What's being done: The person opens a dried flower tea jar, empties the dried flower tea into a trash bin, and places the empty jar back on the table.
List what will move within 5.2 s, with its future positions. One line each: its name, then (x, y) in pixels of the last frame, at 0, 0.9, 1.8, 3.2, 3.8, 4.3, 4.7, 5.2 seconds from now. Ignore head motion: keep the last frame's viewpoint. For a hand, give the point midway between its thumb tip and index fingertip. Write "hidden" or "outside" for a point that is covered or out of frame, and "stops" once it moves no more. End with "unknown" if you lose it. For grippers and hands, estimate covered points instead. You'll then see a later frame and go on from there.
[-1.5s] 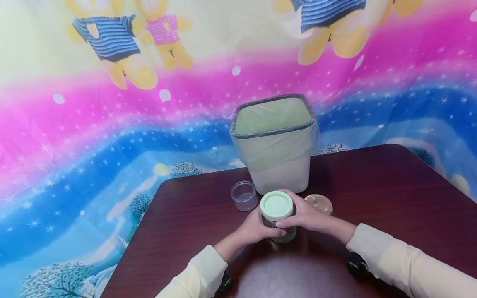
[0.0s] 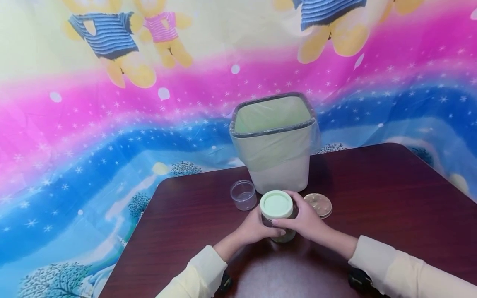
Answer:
light green jar lid: (277, 204) (277, 204) (277, 205) (276, 204) (277, 205) (277, 202) (282, 198) (298, 190)
right hand: (279, 207) (280, 204) (279, 207) (284, 206) (279, 206) (279, 203) (285, 198) (302, 189)

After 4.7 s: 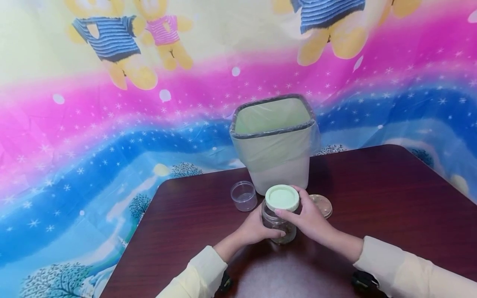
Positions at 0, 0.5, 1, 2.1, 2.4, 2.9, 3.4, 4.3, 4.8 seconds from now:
light green jar lid: (282, 199) (298, 190) (317, 185) (341, 182) (341, 184) (342, 187) (341, 189) stops
right hand: (285, 198) (302, 189) (321, 184) (339, 186) (338, 189) (346, 192) (348, 198) (347, 181) (337, 152)

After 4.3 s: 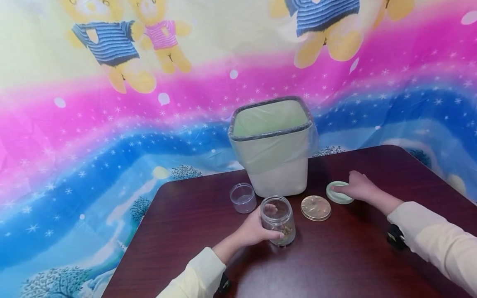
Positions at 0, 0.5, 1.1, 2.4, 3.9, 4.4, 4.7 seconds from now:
clear jar: (278, 222) (278, 222) hidden (278, 222) (270, 216) (248, 195) (232, 178)
dried flower tea: (282, 231) (283, 231) hidden (282, 231) (275, 227) (254, 206) (239, 193)
right hand: (345, 182) (335, 153) (328, 113) (307, 105) stops

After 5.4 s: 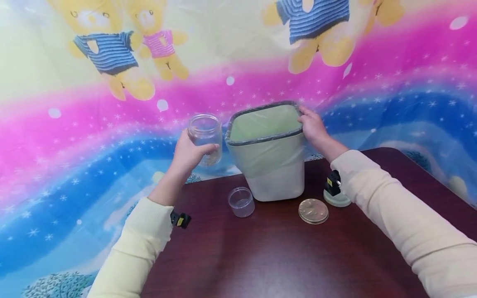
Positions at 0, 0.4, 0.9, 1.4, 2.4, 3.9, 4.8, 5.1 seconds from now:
clear jar: (206, 139) (212, 120) (226, 112) (230, 114) (234, 111) (238, 106) (238, 108) (234, 107)
dried flower tea: (211, 156) (213, 139) hidden hidden (252, 130) hidden hidden hidden
left hand: (210, 136) (215, 118) (228, 112) (233, 112) (241, 109) (248, 109) (250, 109) (244, 107)

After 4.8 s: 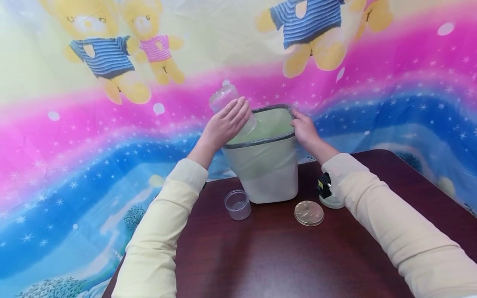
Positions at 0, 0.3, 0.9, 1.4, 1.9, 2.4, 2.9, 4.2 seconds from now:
clear jar: (233, 111) (229, 110) (219, 111) (209, 117) (200, 127) (200, 146) (216, 165) (260, 207)
left hand: (245, 112) (240, 111) (225, 108) (211, 115) (202, 125) (203, 143) (219, 163) (263, 203)

